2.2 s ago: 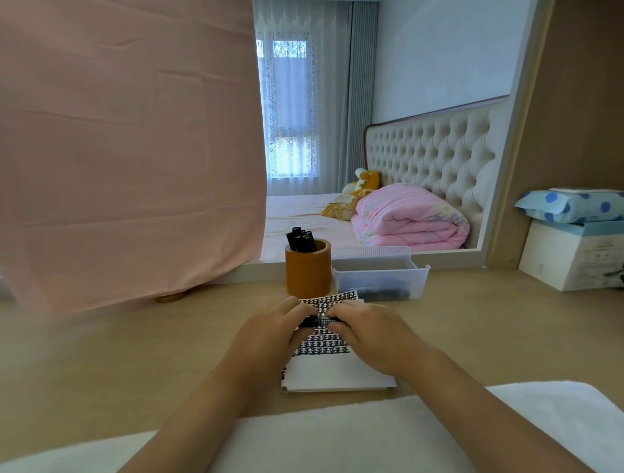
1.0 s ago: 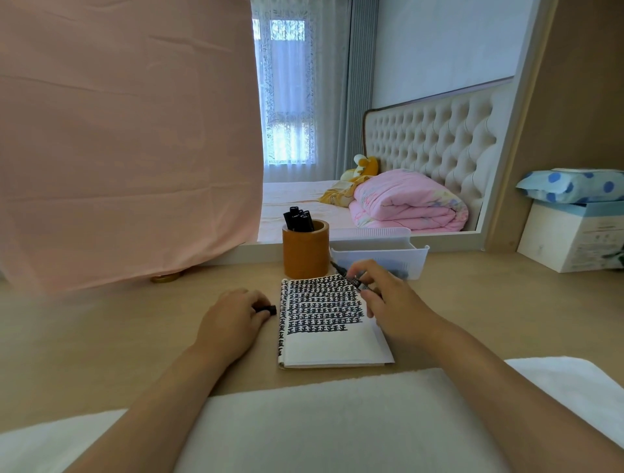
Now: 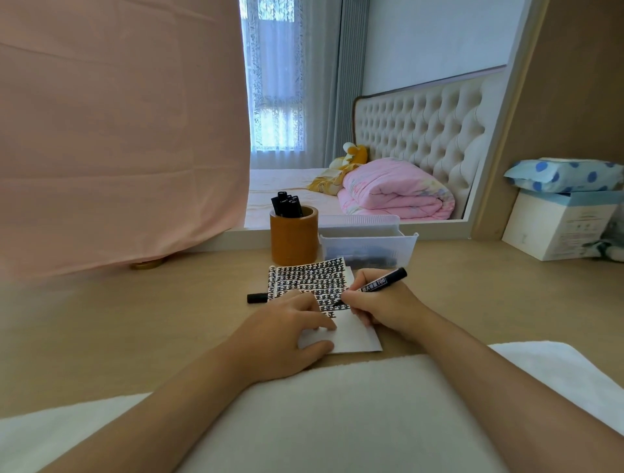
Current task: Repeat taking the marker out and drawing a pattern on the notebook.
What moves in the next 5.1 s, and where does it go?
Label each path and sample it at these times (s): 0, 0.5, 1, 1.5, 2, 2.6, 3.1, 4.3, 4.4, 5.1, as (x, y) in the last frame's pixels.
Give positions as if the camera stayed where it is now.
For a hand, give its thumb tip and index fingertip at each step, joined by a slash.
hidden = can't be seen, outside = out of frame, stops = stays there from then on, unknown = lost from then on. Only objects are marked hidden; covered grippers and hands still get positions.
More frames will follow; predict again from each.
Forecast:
black marker: (376, 285) (373, 292) (374, 293) (373, 293) (381, 285) (352, 279) (326, 278) (316, 288) (315, 289) (337, 214)
black marker cap: (257, 298) (257, 298) (257, 298) (257, 298) (257, 298) (258, 297) (274, 280) (299, 288) (300, 289) (335, 185)
left hand: (337, 339)/(342, 319) (336, 341)/(341, 322) (336, 341)/(341, 321) (336, 339)/(342, 319) (336, 340)/(341, 319) (258, 290)/(263, 274) (278, 285)/(279, 273) (298, 288)/(308, 282) (299, 289)/(308, 284) (285, 225)/(267, 208)
right hand: (341, 293)/(350, 298) (340, 303)/(351, 304) (343, 307)/(353, 308) (340, 306)/(349, 308) (346, 298)/(356, 300) (348, 274)/(327, 260) (332, 286)/(326, 269) (315, 286)/(305, 282) (316, 289)/(308, 294) (334, 206)/(334, 202)

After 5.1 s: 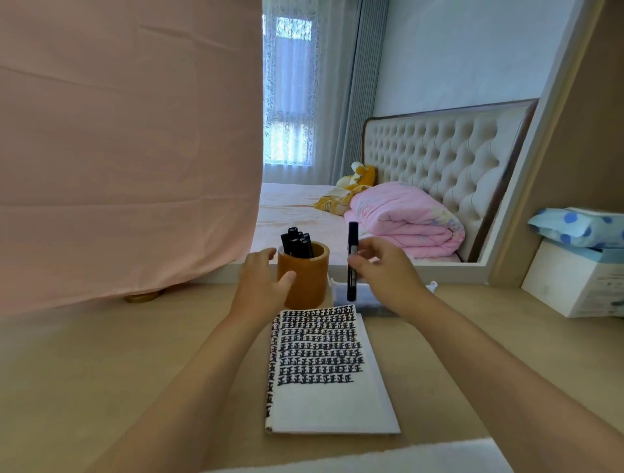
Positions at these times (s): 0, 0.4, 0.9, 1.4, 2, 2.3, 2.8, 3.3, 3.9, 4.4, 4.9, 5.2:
black marker: (352, 261) (323, 228) (310, 248) hidden hidden hidden hidden hidden hidden hidden hidden hidden
black marker: hidden hidden hidden hidden (357, 250) (362, 275) (337, 341) (326, 355) (327, 353) (351, 341) (369, 320) (384, 341)
black marker cap: (353, 233) (327, 208) hidden hidden hidden hidden hidden hidden hidden hidden hidden hidden
black marker cap: hidden hidden hidden hidden (347, 241) (341, 273) (314, 341) (311, 360) (310, 359) (277, 345) (260, 352) (267, 360)
left hand: (295, 268)/(276, 247) (312, 275)/(280, 242) (310, 273)/(285, 242) (311, 272)/(285, 242) (309, 269)/(276, 237) (307, 269)/(299, 248) (315, 339)/(320, 329) (309, 361)/(317, 346) (310, 351)/(316, 351) (279, 339)/(284, 335) (261, 344)/(264, 337) (270, 336)/(272, 319)
right hand: (349, 253)/(349, 248) (321, 229)/(319, 225) (314, 250)/(314, 257) (358, 281)/(351, 284) (356, 257)/(356, 249) (372, 286)/(368, 275) (342, 346)/(348, 339) (332, 352)/(320, 339) (334, 350)/(324, 341) (352, 345)/(344, 326) (374, 326)/(353, 311) (359, 347)/(358, 329)

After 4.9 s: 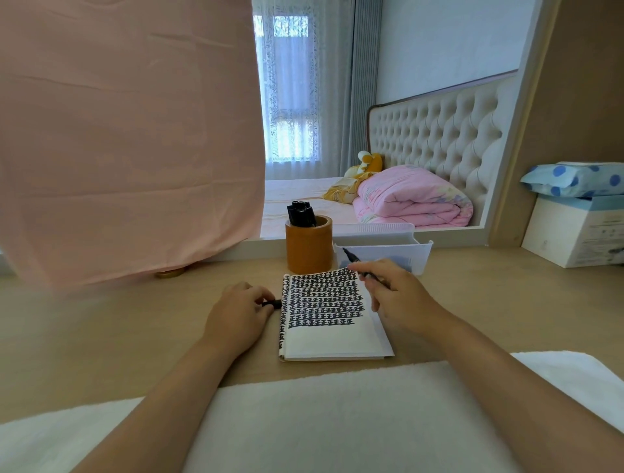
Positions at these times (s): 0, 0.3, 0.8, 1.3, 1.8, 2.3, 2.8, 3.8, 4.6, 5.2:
black marker: (364, 269) (376, 284) (394, 291) (392, 297) (391, 300) (393, 299) (393, 298) (367, 292) (336, 292) (329, 293)
black marker cap: (271, 304) (277, 307) (269, 312) (269, 312) (269, 312) (269, 312) (269, 312) (266, 308) (298, 294) (312, 292)
left hand: (272, 300)/(275, 295) (280, 291)/(280, 277) (360, 343)/(360, 323) (359, 350)/(361, 326) (359, 349)/(361, 325) (359, 349)/(361, 326) (359, 350)/(361, 325) (275, 303)/(276, 302) (305, 295)/(307, 286) (313, 293)/(319, 290)
right hand: (369, 274)/(349, 263) (356, 291)/(353, 275) (361, 296)/(367, 301) (359, 307)/(369, 310) (359, 311)/(369, 312) (359, 309)/(368, 311) (363, 313)/(372, 314) (362, 279)/(351, 283) (340, 291)/(330, 279) (331, 292)/(320, 283)

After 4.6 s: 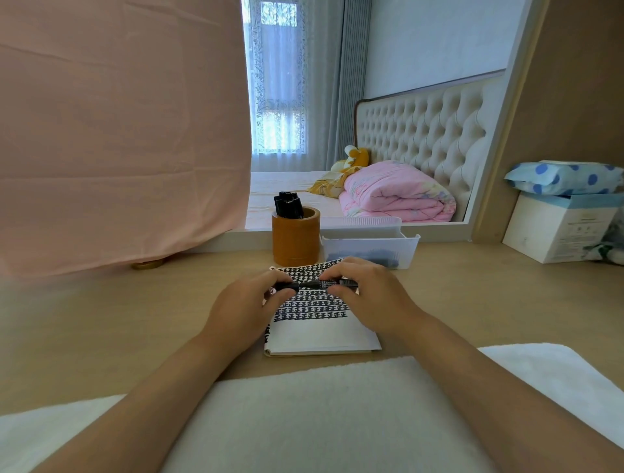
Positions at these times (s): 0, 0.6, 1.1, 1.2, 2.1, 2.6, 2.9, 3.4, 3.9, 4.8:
black marker: (324, 285) (316, 286) (315, 271) (317, 256) (306, 202) hidden hidden hidden hidden hidden
black marker: hidden hidden hidden hidden hidden hidden hidden hidden (351, 213) (317, 286)
black marker cap: (286, 287) (300, 285) (292, 265) (296, 249) (302, 182) hidden hidden hidden hidden hidden
black marker cap: hidden hidden hidden hidden hidden hidden hidden hidden (330, 213) (297, 283)
left hand: (292, 288)/(294, 278) (301, 285)/(306, 283) (296, 271)/(305, 259) (291, 253)/(297, 234) (291, 208)/(279, 189) (306, 228)/(279, 189) (309, 229)/(287, 199) (309, 230)/(286, 198) (304, 224)/(276, 202) (299, 291)/(301, 275)
right hand: (328, 284)/(318, 271) (318, 285)/(307, 276) (317, 274)/(305, 265) (321, 257)/(309, 252) (301, 204)/(304, 205) (322, 206)/(318, 211) (341, 244)/(339, 247) (338, 243)/(335, 244) (371, 199)/(358, 196) (318, 281)/(309, 278)

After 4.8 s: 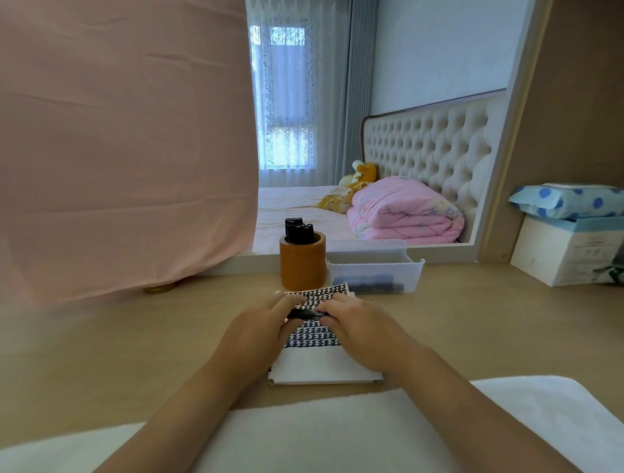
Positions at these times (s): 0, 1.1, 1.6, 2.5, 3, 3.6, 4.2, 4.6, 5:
black marker: (320, 315) (350, 295) (377, 296) (385, 317) (385, 319) (386, 319) (393, 308) (366, 299) (350, 317)
black marker cap: (299, 314) (257, 325) (258, 327) (260, 329) (260, 329) (260, 329) (260, 329) (259, 321) (259, 314)
left hand: (302, 320)/(305, 303) (261, 323)/(263, 316) (301, 320)/(308, 316) (348, 375)/(351, 347) (348, 373)/(351, 346) (347, 374)/(350, 346) (348, 372)/(351, 343) (272, 314)/(281, 303) (263, 313)/(263, 307)
right hand: (320, 311)/(312, 307) (356, 301)/(340, 290) (357, 297)/(352, 303) (353, 330)/(363, 331) (354, 332)/(364, 332) (353, 334)/(363, 334) (358, 308)/(366, 315) (351, 304)/(338, 287) (351, 304)/(340, 303)

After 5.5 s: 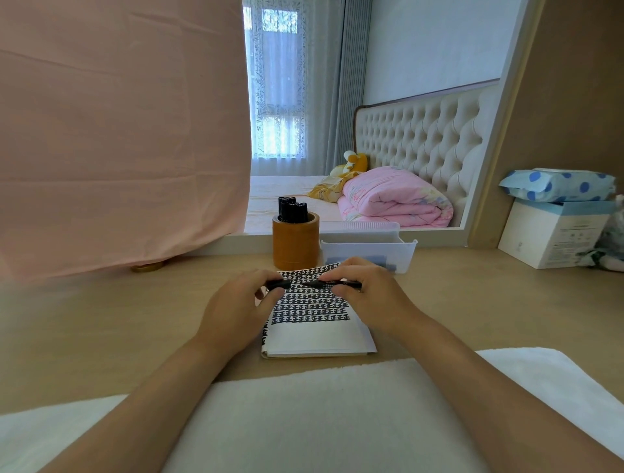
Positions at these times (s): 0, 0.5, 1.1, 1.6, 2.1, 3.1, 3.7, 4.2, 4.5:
black marker: (332, 285) (316, 287) (314, 292) (343, 263) (326, 190) hidden hidden hidden hidden
black marker cap: (278, 285) (291, 289) (301, 292) (328, 238) (333, 168) hidden hidden hidden hidden
left hand: (281, 288)/(286, 276) (289, 290)/(295, 292) (298, 291)/(305, 286) (294, 236)/(293, 220) (311, 218)/(285, 199) (309, 233)/(284, 207) (309, 234)/(283, 206) (310, 234)/(278, 207) (288, 223)/(272, 206)
right hand: (332, 285)/(319, 272) (325, 288)/(309, 271) (318, 290)/(302, 282) (338, 258)/(331, 249) (325, 190)/(323, 184) (340, 244)/(338, 246) (329, 254)/(333, 256) (336, 218)/(336, 213) (362, 210)/(360, 208)

